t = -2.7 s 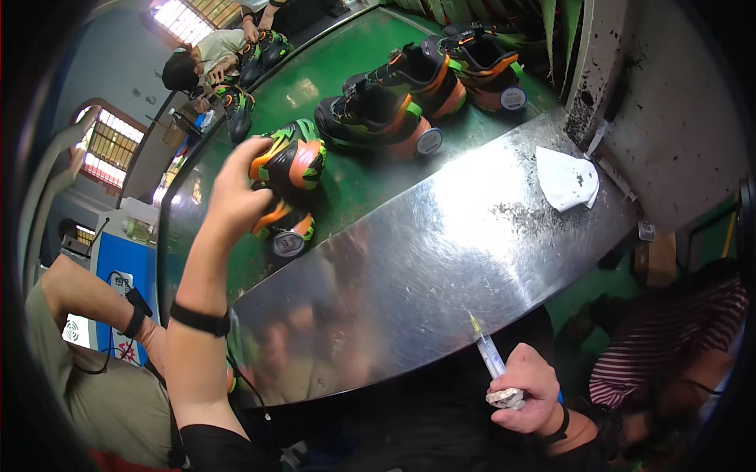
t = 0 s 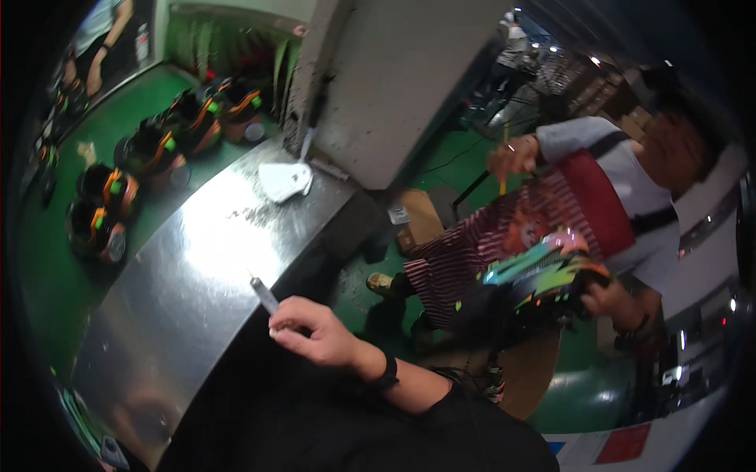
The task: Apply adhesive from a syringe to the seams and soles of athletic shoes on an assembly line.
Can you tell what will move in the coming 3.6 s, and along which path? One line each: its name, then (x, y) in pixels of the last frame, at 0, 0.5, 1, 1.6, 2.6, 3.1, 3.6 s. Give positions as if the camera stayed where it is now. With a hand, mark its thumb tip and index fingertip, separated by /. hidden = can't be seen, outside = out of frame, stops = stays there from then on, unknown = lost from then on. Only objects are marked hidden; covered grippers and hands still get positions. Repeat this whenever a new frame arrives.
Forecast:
clear adhesive syringe with cloth-wrapped plunger: (268, 300) (270, 310) (272, 310) (271, 338) (297, 334) (282, 322) (280, 287)
black, green and orange athletic shoe: hidden hidden hidden (237, 193) (268, 195) (132, 358) (158, 377)
right hand: (280, 338)/(274, 326) (283, 350)/(278, 338) (288, 347)/(282, 335) (293, 363)/(286, 362) (320, 369)/(304, 353) (310, 374)/(286, 340) (298, 338)/(287, 296)

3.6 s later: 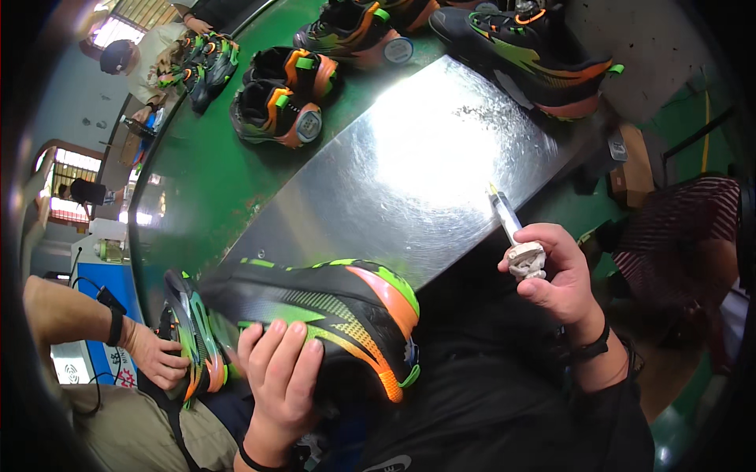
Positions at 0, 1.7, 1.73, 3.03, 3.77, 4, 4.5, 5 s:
clear adhesive syringe with cloth-wrapped plunger: (510, 223) (463, 356) (463, 356) (420, 310) (409, 314) (410, 322) (408, 330) (476, 275)
black, green and orange athletic shoe: (319, 319) (326, 328) (327, 327) (312, 301) (313, 291) (313, 293) (314, 296) (203, 206)
left hand: (324, 371)/(318, 343) (344, 391)/(324, 356) (348, 391)/(319, 355) (312, 347)/(265, 269) (309, 324)/(262, 242) (308, 319)/(260, 239) (310, 318)/(265, 240) (202, 254)/(169, 194)
right hand: (513, 292)/(515, 237) (532, 423)/(488, 386) (532, 421)/(487, 385) (474, 379)/(442, 339) (448, 385)/(428, 347) (445, 391)/(425, 354) (442, 399)/(426, 363) (492, 341)/(489, 308)

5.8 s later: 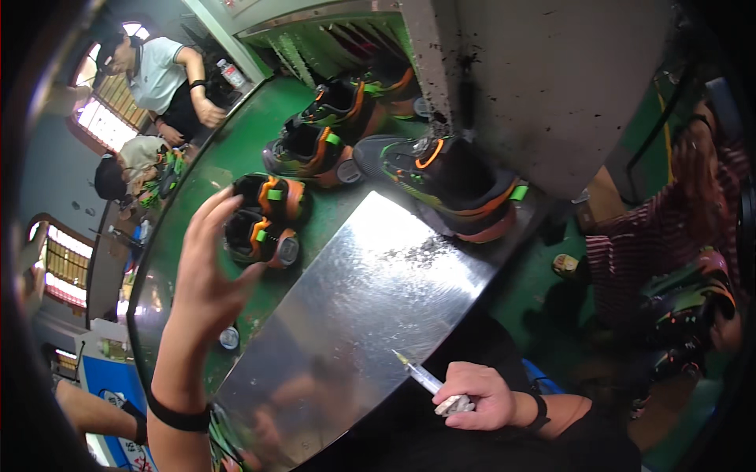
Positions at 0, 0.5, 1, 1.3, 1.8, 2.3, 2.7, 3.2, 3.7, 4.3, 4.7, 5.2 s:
clear adhesive syringe with cloth-wrapped plunger: (428, 381) (454, 390) (443, 388) (444, 359) (459, 394) (415, 450) (396, 449) (393, 451) (398, 452) (405, 450) (394, 438) (369, 423)
black, green and orange athletic shoe: (207, 318) (212, 300) stops
black, green and orange athletic shoe: (439, 183) (463, 206) (293, 399) (320, 422) (324, 428) (327, 435) (328, 435) (327, 437) (326, 437) (319, 433) (314, 431) (295, 422)
left hand: (244, 268)/(234, 206) (433, 198)/(485, 162) (283, 437)/(262, 411) (338, 463)/(305, 440) (333, 470)/(330, 465) outside outside outside outside outside/(308, 466) (329, 464)/(285, 438) (304, 465)/(256, 420)
right hand: (442, 420)/(436, 400) (465, 431)/(462, 412) (458, 435)/(452, 412) (462, 416)/(449, 378) (502, 455)/(477, 413) outside/(435, 465) outside/(413, 463) outside/(415, 466) outside/(419, 465) outside/(427, 466) outside/(413, 458) (408, 466)/(384, 443)

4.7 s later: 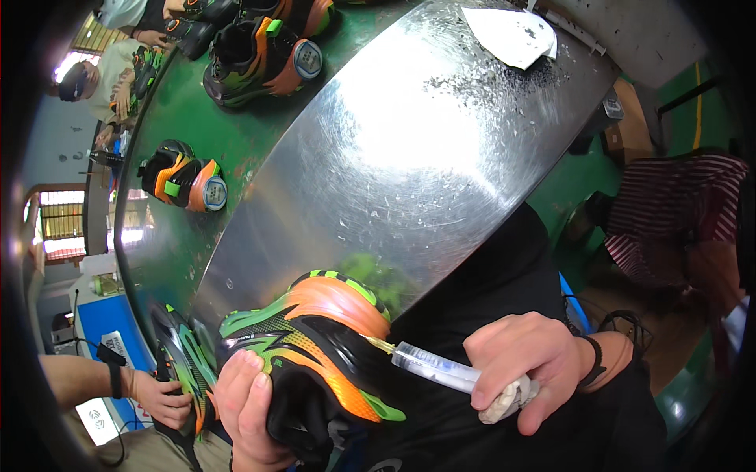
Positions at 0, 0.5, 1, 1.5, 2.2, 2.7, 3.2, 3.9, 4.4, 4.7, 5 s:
clear adhesive syringe with cloth-wrapped plunger: (439, 369) (397, 342) (387, 350) (381, 367) (445, 312) (450, 318) (451, 300) (449, 289) (516, 163) (472, 243) (412, 353)
black, green and orange athletic shoe: (310, 354) (283, 338) (275, 336) (274, 337) (249, 361) (240, 382) (98, 124) (192, 105) stops
left hand: (331, 403)/(265, 377) (297, 403)/(228, 343) (290, 402)/(218, 333) (284, 396)/(214, 328) (256, 422)/(187, 362) (253, 448)/(183, 377) (97, 180)/(66, 125) (148, 197)/(161, 192) (178, 328)/(160, 277) (225, 368)/(235, 350) (249, 383)/(254, 374)
right hand: (513, 441)/(473, 405) (461, 416)/(423, 378) (442, 427)/(406, 389) (425, 444)/(397, 411) (467, 414)/(455, 363) (470, 408)/(465, 363) (473, 378)/(466, 337) (464, 363)/(455, 324) (515, 245)/(502, 195) (479, 313)/(463, 273) (434, 414)/(417, 382)

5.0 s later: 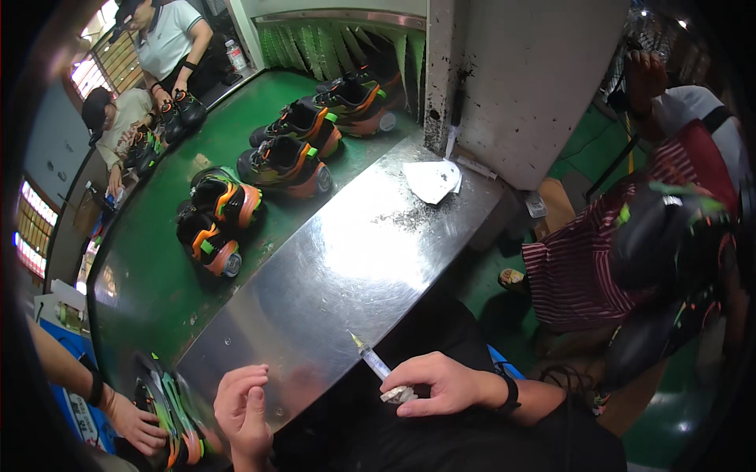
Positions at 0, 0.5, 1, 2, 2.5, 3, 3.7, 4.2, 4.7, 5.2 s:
clear adhesive syringe with cloth-wrapped plunger: (378, 366) (374, 381) (394, 360) (414, 367) (412, 346) (406, 316) (419, 355) (430, 373) (447, 358) (451, 346)
black, green and orange athletic shoe: hidden (366, 254) (366, 254) (376, 239) (286, 366) (291, 372) (293, 380) (286, 385) (288, 388) (280, 374)
right hand: (399, 410)/(384, 389) (402, 423)/(384, 402) (419, 401)/(404, 381) (443, 404)/(425, 385) (434, 397)/(421, 370) (423, 369)/(411, 330) (480, 405)/(436, 370) (498, 396)/(454, 379) (513, 371)/(471, 362) (526, 355)/(475, 350)

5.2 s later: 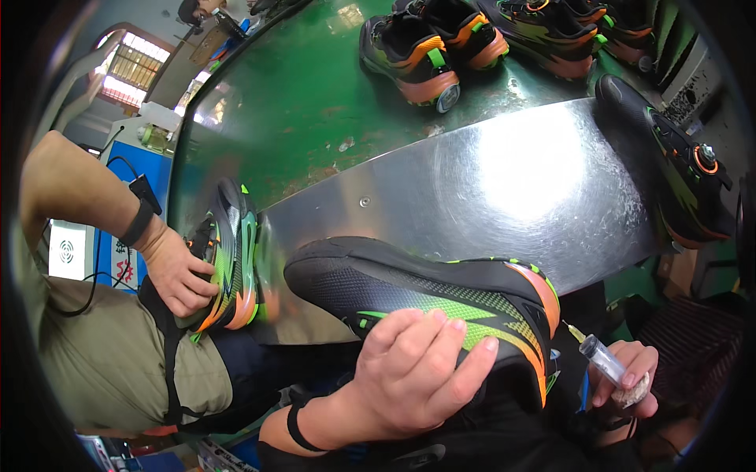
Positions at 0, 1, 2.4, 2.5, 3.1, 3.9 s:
clear adhesive syringe with cloth-wrapped plunger: (606, 362) (583, 369) (560, 369) (560, 367) (539, 334) (594, 301)
black, green and orange athletic shoe: (428, 309) (452, 320) (447, 320) (446, 318) (417, 290) (388, 312)
left hand: (469, 371)/(488, 345) (459, 399)/(463, 367) (429, 370)/(423, 315) (429, 372)/(423, 312) (408, 348)/(368, 255) (361, 317)/(335, 244)
right hand: (649, 420)/(626, 385) (636, 426)/(601, 397) (588, 438)/(575, 400) (588, 436)/(575, 398) (560, 404)/(552, 369) (576, 380)/(592, 331)

